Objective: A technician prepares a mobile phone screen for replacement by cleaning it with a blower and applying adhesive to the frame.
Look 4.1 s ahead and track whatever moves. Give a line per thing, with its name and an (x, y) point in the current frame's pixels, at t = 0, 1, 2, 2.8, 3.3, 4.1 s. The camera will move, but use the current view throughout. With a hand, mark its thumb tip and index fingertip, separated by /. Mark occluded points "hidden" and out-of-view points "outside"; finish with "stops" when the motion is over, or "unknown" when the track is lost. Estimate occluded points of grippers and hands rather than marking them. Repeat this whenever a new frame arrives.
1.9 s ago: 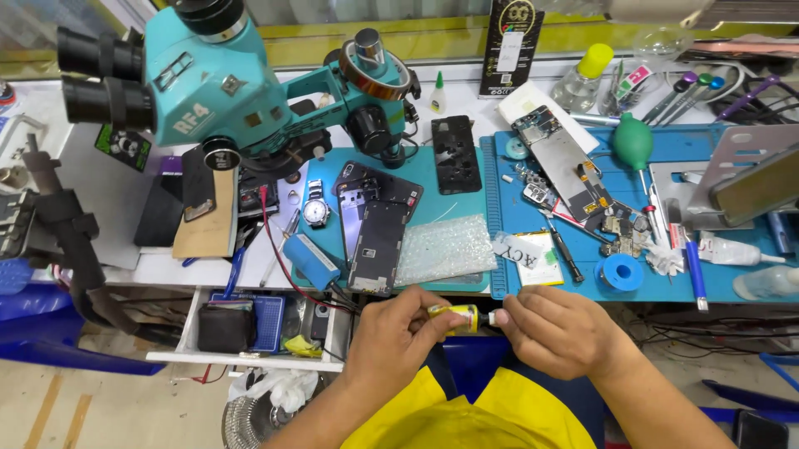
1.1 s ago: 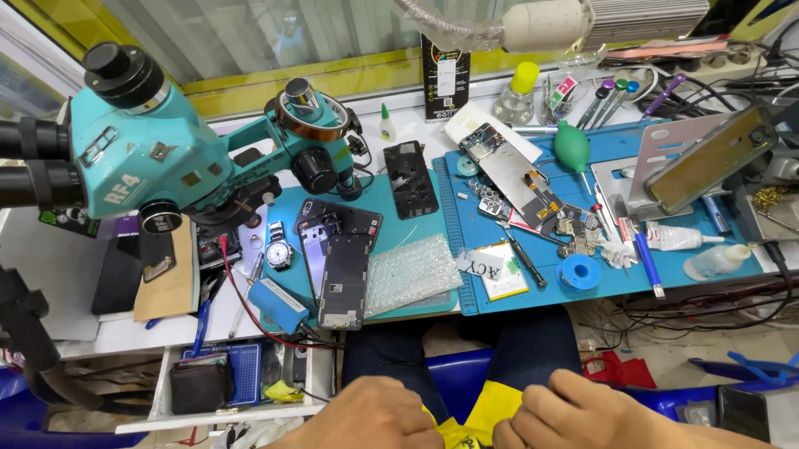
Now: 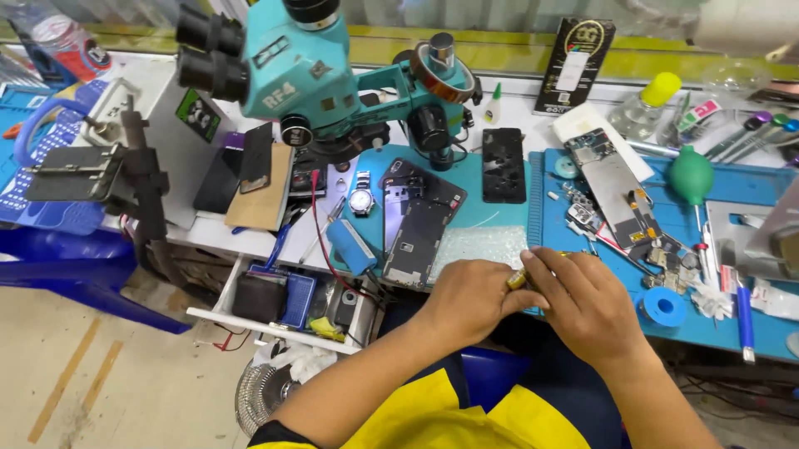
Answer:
yellow glue tube: (522, 277) (631, 280) (714, 297) (672, 307) (646, 310) (594, 340)
black phone screen assembly: (417, 243) (452, 220) (540, 211) (550, 195) (528, 198) (527, 185)
left hand: (542, 297)/(500, 301) (479, 236)/(444, 203) (499, 187)/(574, 190) (496, 194)/(588, 172) (474, 213)/(561, 169) (484, 214)/(554, 159)
right hand: (534, 280)/(523, 255) (600, 279)/(628, 272) (717, 296)/(691, 263) (671, 321)/(659, 261) (658, 309)/(636, 321) (595, 337)/(591, 338)

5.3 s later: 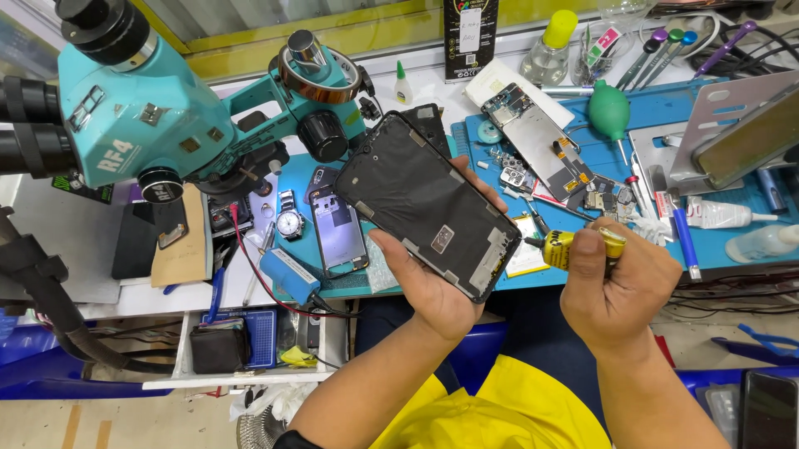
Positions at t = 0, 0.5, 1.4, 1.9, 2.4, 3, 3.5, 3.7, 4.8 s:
yellow glue tube: (576, 248) (578, 249) (576, 251) (577, 249) (582, 248) (585, 245) (588, 239) (605, 234) (591, 242)
black phone screen assembly: (427, 207) (428, 205) (430, 206) (435, 207) (445, 206) (463, 210) (476, 219) stops
left hand: (373, 236)/(461, 163) (374, 238)/(460, 161) (378, 236)/(465, 163) (382, 233)/(468, 164) (391, 214)/(480, 165) (408, 211)/(486, 168) (421, 213)/(502, 178) stops
right hand: (587, 236)/(586, 269) (589, 236)/(584, 265) (588, 239)/(584, 262) (590, 237)/(590, 267) (596, 235)/(585, 262) (601, 229)/(599, 269) (605, 224)/(601, 263) (623, 218)/(615, 264) (609, 224)/(606, 268)

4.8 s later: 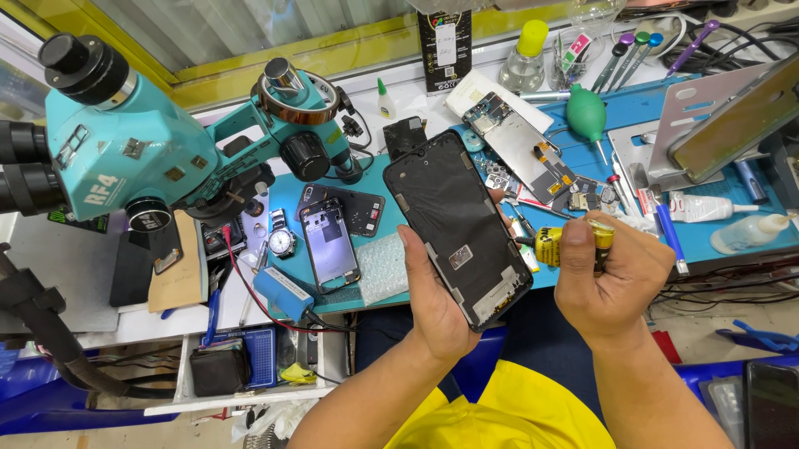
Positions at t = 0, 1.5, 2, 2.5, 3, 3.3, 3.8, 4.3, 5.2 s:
yellow glue tube: (564, 244) (574, 221) (577, 210) (580, 198) (585, 189) (588, 183) (589, 182) (592, 181) (584, 182)
black phone screen assembly: (458, 231) (483, 250) (491, 257) (496, 262) (503, 267) (507, 271) (508, 274) stops
left hand: (404, 229)/(478, 187) (431, 241)/(507, 217) (439, 243)/(534, 226) (445, 245)/(539, 230) (451, 248)/(549, 238) (455, 249)/(557, 244) (449, 244)/(562, 248) (454, 243)/(565, 252) (455, 243)/(564, 255)
right hand: (578, 226)/(582, 268) (589, 202)/(598, 248) (595, 189)/(592, 230) (598, 178)/(599, 225) (605, 166)/(605, 216) (611, 158)/(612, 211) (612, 158)/(617, 215) (613, 159)/(614, 211) (606, 160)/(608, 211)

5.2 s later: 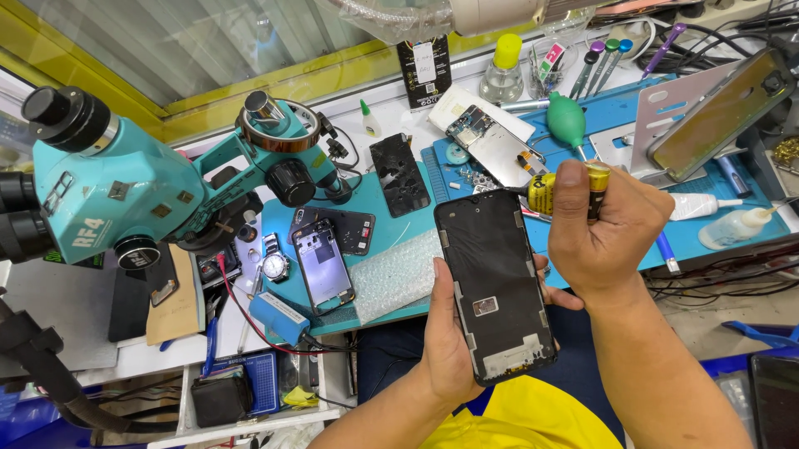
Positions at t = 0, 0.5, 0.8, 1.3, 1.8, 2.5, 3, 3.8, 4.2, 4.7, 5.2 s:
yellow glue tube: (556, 191) (551, 194) (548, 195) (582, 185) (599, 333) (459, 325) (454, 324) (457, 318) (456, 316) (458, 313) (459, 307)
black phone screen assembly: (494, 287) (495, 287) (496, 288) (488, 283) (391, 216) (414, 223) (415, 223) (421, 224) (422, 225) (426, 226) (431, 228)
left hand: (437, 257)/(544, 263) (439, 259)/(550, 260) (440, 258)/(549, 262) (434, 256)/(536, 256) (336, 211)/(419, 180) (358, 202)/(458, 198) (361, 203)/(460, 200) (367, 203)/(464, 201) (369, 203)/(465, 201) (373, 205)/(467, 205) (377, 205)/(473, 207)
right hand: (573, 169)/(583, 217) (569, 171)/(580, 221) (564, 172)/(580, 224) (604, 162)/(602, 219) (587, 348)/(582, 325) (466, 335)/(453, 308) (455, 337)/(448, 308) (457, 329)/(452, 303) (456, 328)/(454, 302) (460, 323)/(455, 298) (458, 315)/(457, 295)

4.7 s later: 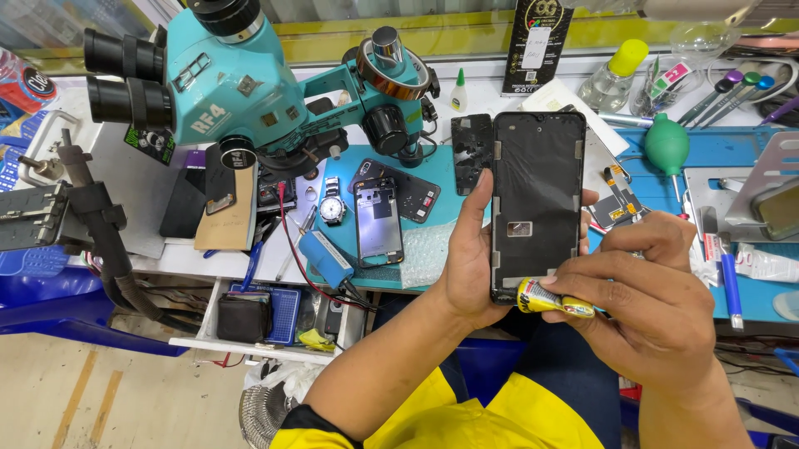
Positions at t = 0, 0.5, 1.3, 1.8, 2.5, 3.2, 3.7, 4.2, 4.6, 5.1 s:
yellow glue tube: (548, 301) (551, 295) (556, 289) (558, 284) (562, 275) (565, 268) (569, 262) (570, 259) (575, 256) (580, 251)
black phone screen assembly: (537, 207) (540, 210) (545, 214) (546, 216) (550, 219) (554, 221) (556, 225) (556, 227) (558, 230) (561, 231)
left hand: (486, 171)/(590, 196) (488, 173)/(594, 201) (495, 176)/(597, 203) (498, 177)/(600, 206) (501, 181)/(600, 207) (507, 184)/(601, 210) (508, 189)/(592, 199) (510, 194)/(581, 213) (512, 198)/(584, 216) (513, 199)/(582, 222)
right hand: (548, 311)/(549, 285) (548, 303)/(552, 283) (556, 295)/(558, 274) (564, 284)/(561, 271) (564, 270)/(565, 260) (572, 260)/(570, 253) (574, 255)/(574, 248) (576, 255)/(577, 244) (574, 254)/(579, 243) (578, 252)/(585, 237)

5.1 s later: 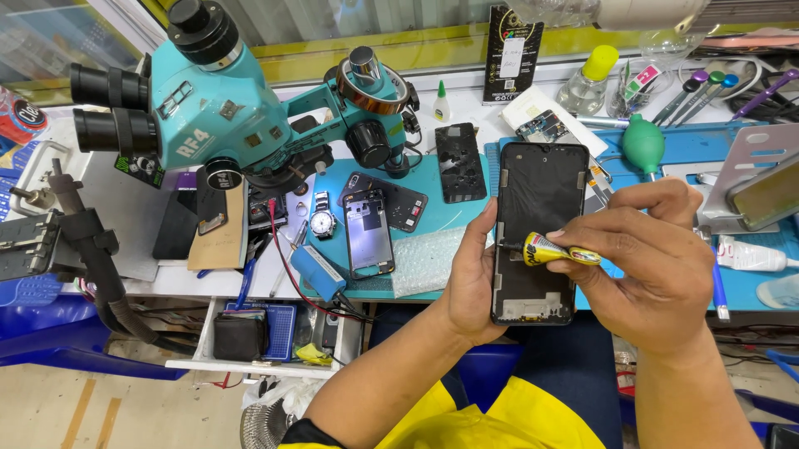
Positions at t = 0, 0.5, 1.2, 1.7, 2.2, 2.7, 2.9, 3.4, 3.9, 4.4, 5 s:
yellow glue tube: (554, 252) (556, 247) (560, 241) (563, 237) (567, 232) (569, 228) (572, 227) (575, 222) (581, 219) (589, 216) (587, 213)
black phone screen assembly: (541, 233) (541, 234) (543, 238) (545, 238) (546, 240) (547, 241) (549, 243) (550, 245) (554, 250) stops
left hand: (492, 205)/(560, 224) (494, 206)/(563, 218) (496, 208)/(564, 220) (498, 209)/(572, 226) (501, 211)/(574, 225) (503, 211)/(582, 234) (503, 212)/(584, 235) (508, 212)/(586, 242) (512, 215)/(588, 242) (515, 218)/(593, 249) (514, 218)/(591, 248)
right hand: (553, 253)/(559, 238) (557, 246)/(559, 236) (560, 237)/(563, 232) (564, 236)/(567, 226) (567, 232)/(568, 222) (568, 229)/(571, 219) (569, 230)/(571, 218) (572, 224)/(575, 212) (577, 220)/(583, 207) (584, 217)/(593, 207) (586, 213)/(589, 204)

